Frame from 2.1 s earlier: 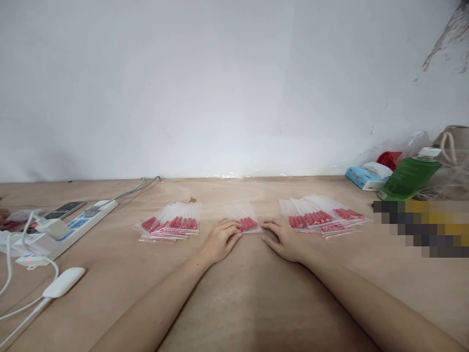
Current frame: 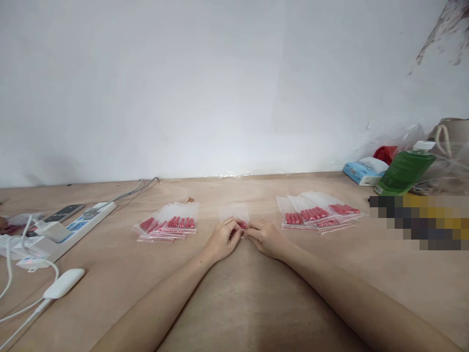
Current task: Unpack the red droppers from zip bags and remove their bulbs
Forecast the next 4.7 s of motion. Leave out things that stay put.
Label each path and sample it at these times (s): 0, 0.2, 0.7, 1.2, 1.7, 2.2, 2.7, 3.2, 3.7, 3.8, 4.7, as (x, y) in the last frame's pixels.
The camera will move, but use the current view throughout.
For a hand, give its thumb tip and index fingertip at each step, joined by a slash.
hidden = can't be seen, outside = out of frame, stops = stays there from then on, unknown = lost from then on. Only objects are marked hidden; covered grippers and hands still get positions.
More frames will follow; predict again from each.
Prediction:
clear zip bag of red droppers: (236, 218) (237, 221) (240, 228) (242, 230) (241, 230) (242, 231) (243, 232) (242, 227) (241, 225) (239, 223) (236, 223)
pair of red-bulb droppers: hidden hidden hidden hidden hidden hidden hidden (257, 219) (265, 211) (278, 200) (273, 214)
left hand: (241, 230)/(244, 235) (234, 223)/(238, 223) (240, 228)/(244, 222) (237, 224)/(237, 227) (242, 232)/(246, 221) (242, 233)/(244, 223) (242, 232)/(244, 221) (238, 229)/(237, 218) (237, 227)/(234, 219) (235, 226)/(233, 219) (231, 227)/(230, 217)
right hand: (248, 234)/(244, 237) (249, 237)/(245, 240) (252, 234)/(256, 239) (258, 225)/(253, 221) (256, 227)/(251, 222) (254, 229)/(250, 223) (252, 230)/(249, 223) (267, 219)/(268, 222) (271, 206)/(274, 210) (278, 199)/(280, 201) (269, 220)/(272, 218)

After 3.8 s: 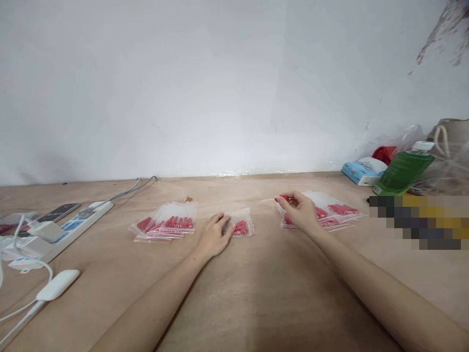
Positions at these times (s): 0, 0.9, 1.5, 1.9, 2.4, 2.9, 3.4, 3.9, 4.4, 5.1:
clear zip bag of red droppers: (238, 223) (234, 223) (240, 237) (240, 237) (239, 237) (240, 230) (232, 222) (233, 222) (237, 229) (240, 233)
pair of red-bulb droppers: (277, 199) (272, 214) stops
red-bulb dropper: hidden hidden hidden hidden hidden (250, 227) (274, 198) (276, 213) stops
left hand: (234, 226)/(232, 218) (230, 226)/(228, 216) (239, 241)/(239, 223) (239, 239)/(239, 222) (239, 237)/(240, 220) (235, 234)/(236, 217) (223, 225)/(223, 214) (230, 229)/(229, 221) (238, 239)/(241, 223) (238, 237)/(241, 222)
right hand: (277, 198)/(279, 201) (268, 220)/(271, 217) (252, 238)/(248, 237) (253, 242)/(247, 237) (252, 241)/(245, 241) (262, 226)/(255, 227) (286, 206)/(278, 200) (273, 221)/(271, 218) (258, 233)/(251, 232) (248, 245)/(249, 217)

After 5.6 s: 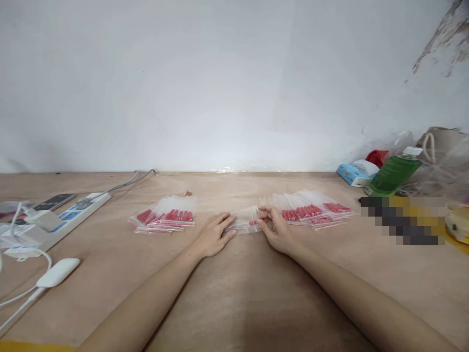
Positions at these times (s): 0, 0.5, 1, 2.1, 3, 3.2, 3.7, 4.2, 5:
clear zip bag of red droppers: (240, 222) (233, 213) (226, 220) (182, 205) (206, 214) (214, 214) (194, 210) (196, 207) (196, 207)
clear zip bag of red droppers: (181, 211) (181, 211) (181, 211) (181, 211) (209, 227) (232, 235) (233, 235) (243, 233) (239, 247)
red-bulb dropper: (253, 223) (275, 202) (271, 208) hidden hidden (273, 209) stops
left hand: (235, 231)/(236, 217) (229, 222)/(233, 213) (219, 213)/(216, 208) (181, 196)/(178, 192) (225, 243)/(226, 245) (242, 242)/(241, 233) (189, 224)/(197, 221) (217, 223)/(214, 213) (245, 249)/(247, 237)
right hand: (260, 222)/(259, 210) (283, 204)/(281, 202) (272, 212)/(271, 209) (265, 222)/(262, 222) (264, 225)/(261, 226) (253, 251)/(248, 235) (247, 248)/(238, 245) (266, 232)/(260, 239) (256, 243)/(259, 252)

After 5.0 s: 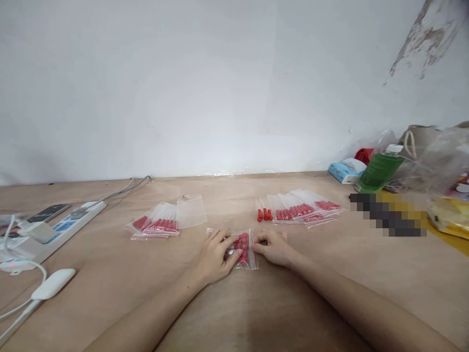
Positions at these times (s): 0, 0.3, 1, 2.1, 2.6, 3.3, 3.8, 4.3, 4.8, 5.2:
clear zip bag of red droppers: (233, 248) (234, 255) (230, 257) (235, 252) (234, 245) stops
pair of red-bulb droppers: hidden hidden hidden hidden hidden (246, 233) (250, 224) (257, 195) (253, 212) (252, 208)
left hand: (241, 250)/(242, 238) (239, 245)/(246, 235) (240, 244)/(244, 248) (238, 253)/(241, 234) stops
right hand: (251, 244)/(255, 253) (246, 245)/(254, 253) (247, 244)/(253, 254) (253, 242)/(251, 242) (246, 248)/(246, 247) (247, 235)/(250, 233) (262, 221)/(262, 222) (258, 200)/(256, 197) (251, 220)/(253, 217) (262, 226)/(260, 228)

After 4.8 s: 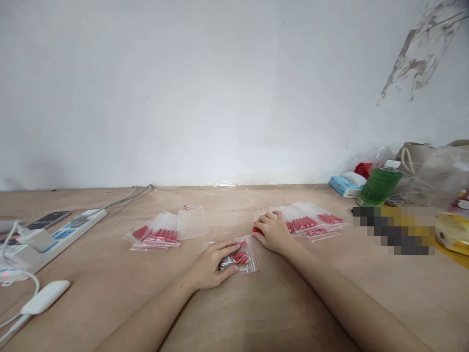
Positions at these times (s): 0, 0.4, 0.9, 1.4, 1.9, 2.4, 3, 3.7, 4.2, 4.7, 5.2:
clear zip bag of red droppers: (234, 255) (235, 255) (241, 263) (240, 263) (240, 261) (239, 261) (231, 268) (199, 225) stops
clear zip bag of red droppers: (165, 229) (165, 229) (165, 229) (165, 229) (165, 229) (165, 229) (165, 229) (165, 229) (166, 230) (166, 234) (240, 257)
small bunch of red-bulb droppers: hidden hidden hidden (249, 262) (254, 256) (282, 228) (249, 220) stops
left hand: (237, 269)/(242, 245) (237, 269)/(242, 245) (243, 277)/(247, 249) (243, 274)/(247, 248) (242, 271)/(248, 250) (239, 275)/(248, 257) (222, 251)/(216, 250) (190, 222)/(191, 215) (170, 221)/(161, 218) (164, 227)/(156, 232) (229, 234)/(225, 225)
right hand: (253, 233)/(255, 229) (265, 239)/(263, 241) (254, 264)/(254, 261) (259, 267)/(255, 268) (257, 264)/(253, 256) (291, 222)/(290, 219) (246, 228)/(244, 224) (248, 227)/(246, 227) (252, 234)/(251, 230) (260, 243)/(259, 244) (260, 254)/(253, 233)

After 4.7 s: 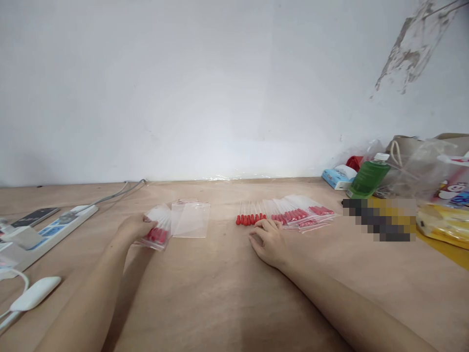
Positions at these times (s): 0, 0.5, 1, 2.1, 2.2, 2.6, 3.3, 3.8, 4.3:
clear zip bag of red droppers: (158, 229) (231, 249) (245, 253) (252, 271) (253, 272) (252, 270) (254, 274) (254, 262) (251, 256)
left hand: (157, 222)/(148, 227) (221, 228)/(218, 218) (234, 251)/(231, 237) (242, 268)/(239, 259) (241, 267)/(240, 259) (240, 260)/(241, 252) (245, 259)/(241, 253) (231, 250)/(239, 247) (230, 250)/(241, 249)
right hand: (253, 236)/(251, 236) (252, 246)/(245, 226) (248, 262)/(241, 236) (239, 253)/(235, 258) (240, 253)/(236, 257) (242, 250)/(235, 248) (241, 252)/(235, 257) (247, 251)/(247, 251) (261, 262)/(259, 251)

